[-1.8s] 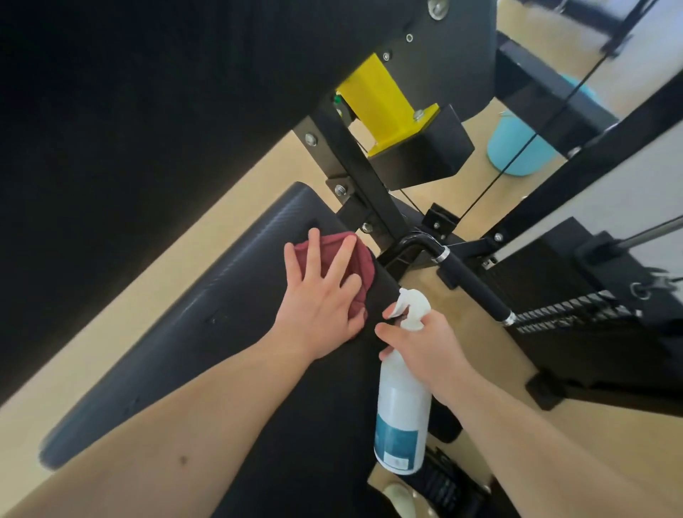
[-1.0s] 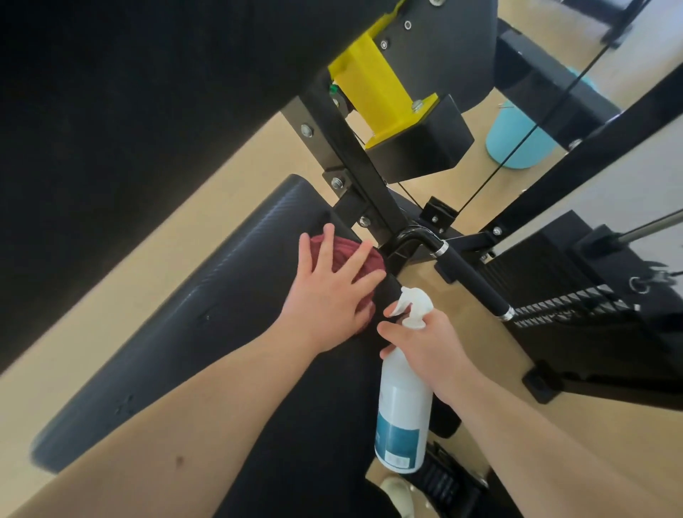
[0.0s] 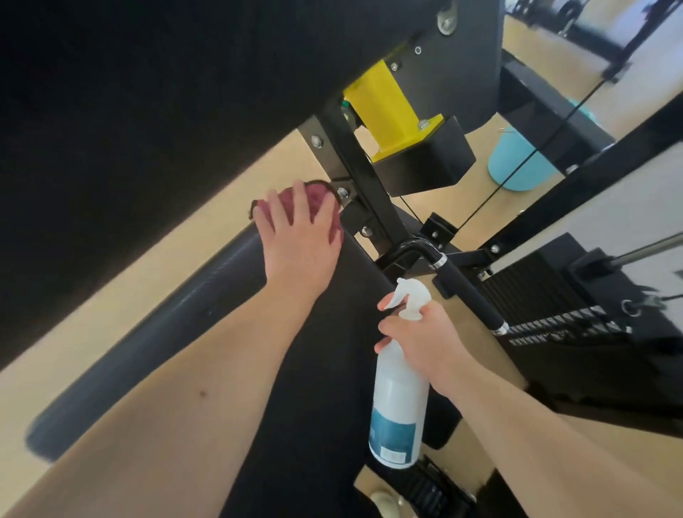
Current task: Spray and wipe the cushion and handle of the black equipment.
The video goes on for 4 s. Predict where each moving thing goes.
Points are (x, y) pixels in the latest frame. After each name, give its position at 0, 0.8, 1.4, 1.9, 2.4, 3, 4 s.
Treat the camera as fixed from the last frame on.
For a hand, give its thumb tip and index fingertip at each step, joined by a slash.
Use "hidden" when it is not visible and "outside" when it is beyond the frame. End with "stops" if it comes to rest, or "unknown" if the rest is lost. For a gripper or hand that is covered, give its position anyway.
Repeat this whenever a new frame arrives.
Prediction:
red and dark grey cloth: (300, 210) (358, 272) (309, 259) (331, 279) (421, 403) hidden (272, 364)
white spray bottle with teal label: (400, 387) (455, 415) (445, 419) (456, 425) (527, 487) (521, 489) (419, 499)
left hand: (336, 229)/(323, 196) (393, 298)/(385, 257) (338, 280)/(326, 237) (363, 303)/(357, 262) (442, 440)/(469, 399) (466, 463)/(498, 427) (241, 405)/(238, 352)
right hand: (378, 320)/(391, 308) (444, 344)/(460, 339) (421, 349)/(431, 340) (439, 348)/(457, 343) (509, 408)/(514, 402) (501, 409)/(529, 414) (382, 424)/(379, 415)

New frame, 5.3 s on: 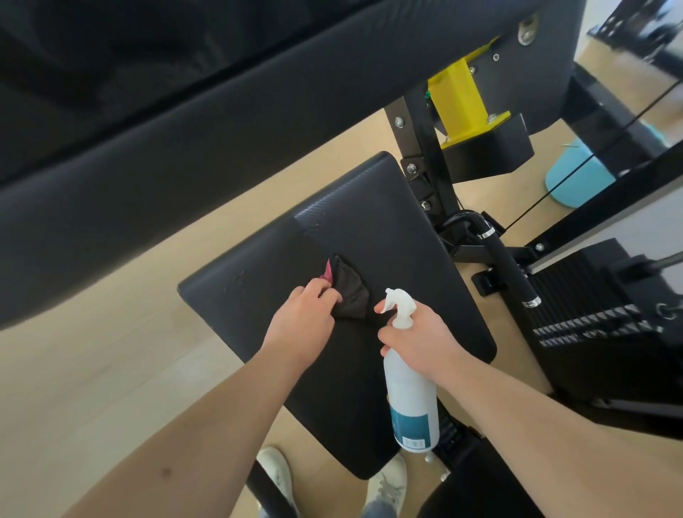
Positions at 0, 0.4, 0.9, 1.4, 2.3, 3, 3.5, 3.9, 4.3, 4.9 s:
red and dark grey cloth: (341, 288) (284, 318) (266, 329) (239, 346) (298, 322) (257, 295) (299, 263) (343, 240) (301, 274) (270, 261)
white spray bottle with teal label: (410, 380) (350, 363) (362, 348) (306, 389) (388, 374) (355, 370) (374, 347) (413, 330) (389, 337) (349, 341)
left hand: (327, 309)/(339, 295) (259, 323)/(271, 320) (246, 331)/(256, 330) (222, 354)/(231, 355) (259, 321)/(267, 301) (269, 302)/(242, 262) (321, 262)/(303, 225) (368, 240)/(357, 202) (311, 286)/(292, 246) (284, 242)/(258, 224)
right hand: (383, 327)/(384, 319) (302, 311)/(320, 305) (329, 286)/(349, 280) (245, 351)/(259, 325) (347, 317)/(365, 317) (317, 319)/(335, 321) (339, 294)/(355, 297) (390, 273)/(399, 269) (367, 288)/(369, 282) (323, 293)/(323, 287)

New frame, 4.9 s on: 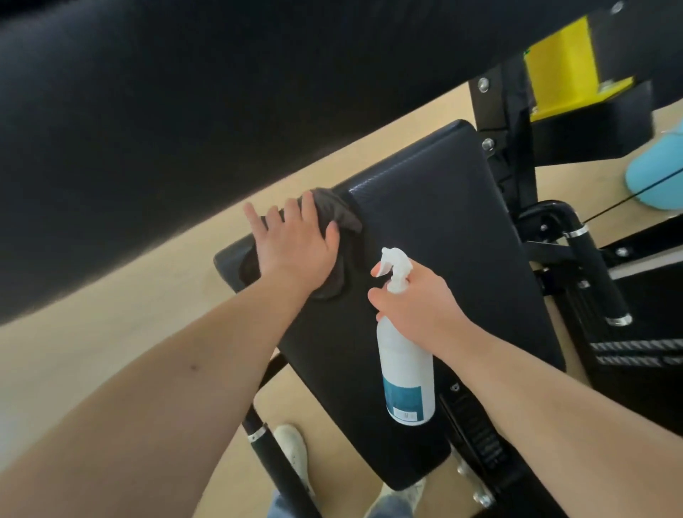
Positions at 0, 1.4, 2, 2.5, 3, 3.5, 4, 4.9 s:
red and dark grey cloth: (315, 241) (402, 224) (272, 292) (318, 310) (349, 245) (355, 307) (290, 316) (293, 322)
white spray bottle with teal label: (404, 348) (484, 342) (376, 348) (432, 361) (465, 377) (459, 422) (402, 499) outside
left hand: (333, 222)/(304, 198) (429, 236)/(425, 194) (284, 283)/(260, 248) (363, 312)/(353, 270) (387, 244)/(388, 204) (382, 313)/(385, 310) (316, 355)/(332, 308) (320, 352)/(332, 308)
right hand: (377, 288)/(378, 281) (459, 272)/(470, 272) (341, 283)/(342, 277) (399, 293)/(402, 286) (439, 306)/(447, 306) (431, 342)/(437, 344) (377, 401)/(390, 412) (386, 497)/(412, 503)

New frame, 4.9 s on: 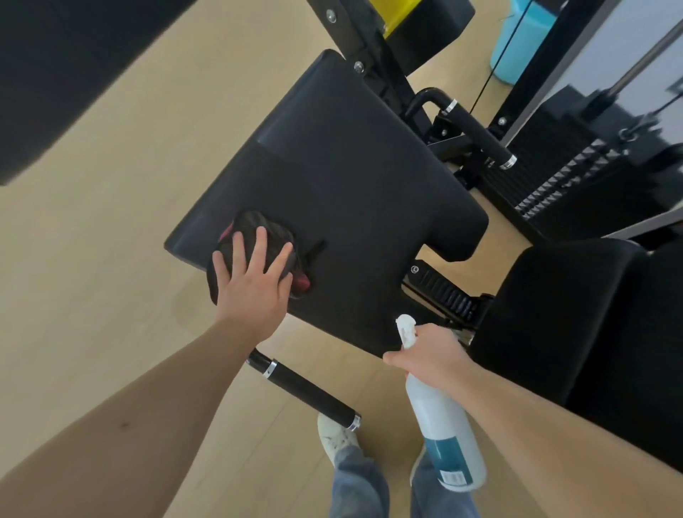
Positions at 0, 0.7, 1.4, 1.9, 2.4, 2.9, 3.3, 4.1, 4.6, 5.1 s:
red and dark grey cloth: (256, 258) (302, 286) (398, 319) (410, 326) (373, 307) (363, 295) (339, 280) (287, 228) (399, 263) (378, 199)
white spray bottle with teal label: (440, 414) (436, 419) (462, 363) (461, 361) (449, 365) (436, 359) (430, 359) (416, 338) (467, 327) (464, 308)
left hand: (288, 269)/(285, 237) (340, 297)/(341, 265) (408, 336)/(418, 309) (440, 374)/(458, 334) (365, 308)/(364, 273) (403, 326)/(394, 283) (354, 304)/(338, 258) (328, 238)/(304, 201) (432, 291)/(436, 255) (398, 214)/(371, 172)
right hand: (388, 353)/(409, 348) (395, 354)/(415, 351) (445, 303)/(461, 304) (446, 301)/(461, 299) (423, 307)/(434, 307) (407, 300)/(423, 302) (396, 305)/(409, 307) (383, 281)/(404, 286) (439, 267)/(461, 273) (437, 249)/(454, 255)

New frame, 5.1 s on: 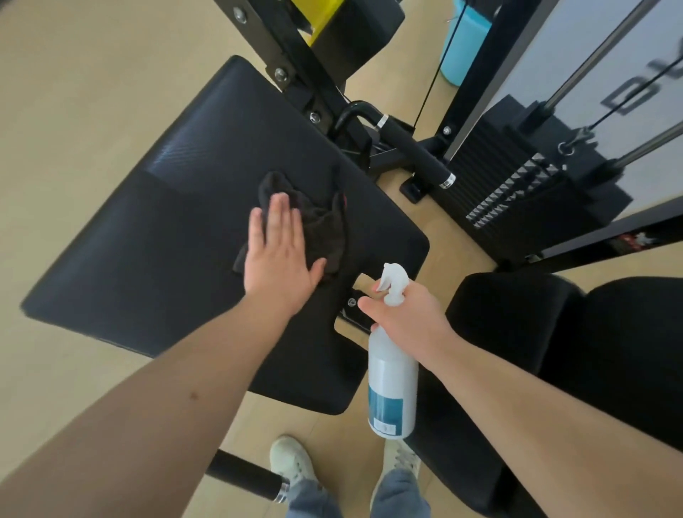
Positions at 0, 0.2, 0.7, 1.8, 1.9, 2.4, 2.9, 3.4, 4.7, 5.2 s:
red and dark grey cloth: (299, 233) (347, 253) (257, 209) (275, 238) (238, 215) (261, 204) (348, 253) (223, 184) (217, 231) (307, 365)
white spray bottle with teal label: (392, 363) (401, 360) (386, 343) (345, 316) (335, 311) (363, 320) (415, 321) (349, 299) (347, 335) (379, 396)
left hand: (323, 249)/(289, 202) (368, 282)/(355, 238) (255, 216)/(235, 174) (302, 251)/(289, 196) (261, 223)/(235, 168) (300, 213)/(268, 165) (389, 281)/(403, 246) (225, 186)/(206, 141) (225, 247)/(220, 206) (347, 381)/(363, 353)
right hand: (362, 293)/(381, 301) (369, 293)/(388, 299) (350, 280)/(366, 286) (312, 256)/(322, 256) (301, 252)/(309, 249) (330, 261)/(339, 261) (394, 260)/(411, 263) (319, 234)/(333, 238) (320, 275)/(326, 275) (353, 329)/(368, 327)

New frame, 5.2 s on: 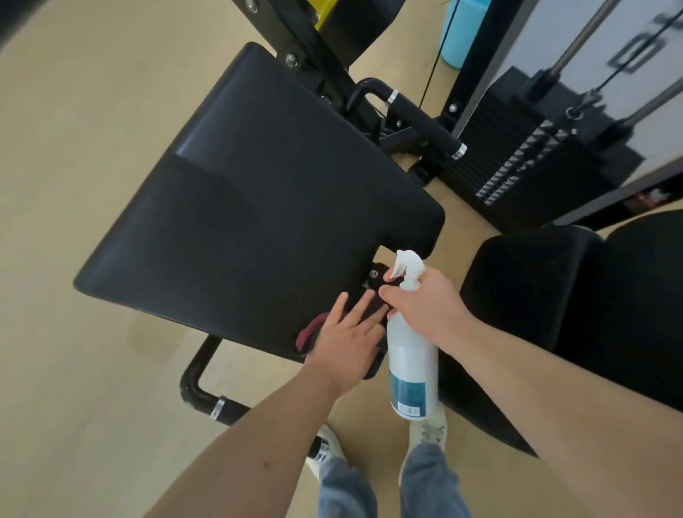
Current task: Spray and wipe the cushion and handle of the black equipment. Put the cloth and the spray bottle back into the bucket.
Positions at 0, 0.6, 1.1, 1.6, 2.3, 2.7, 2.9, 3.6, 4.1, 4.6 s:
red and dark grey cloth: (336, 331) (262, 290) (297, 362) outside hidden hidden hidden outside outside outside
white spray bottle with teal label: (412, 345) (370, 376) (350, 447) outside hidden hidden hidden outside outside outside
left hand: (376, 344)/(388, 318) (288, 312)/(286, 269) (271, 359)/(286, 345) outside unknown
right hand: (381, 286)/(396, 283) (342, 310)/(355, 315) (317, 372)/(329, 355) outside unknown

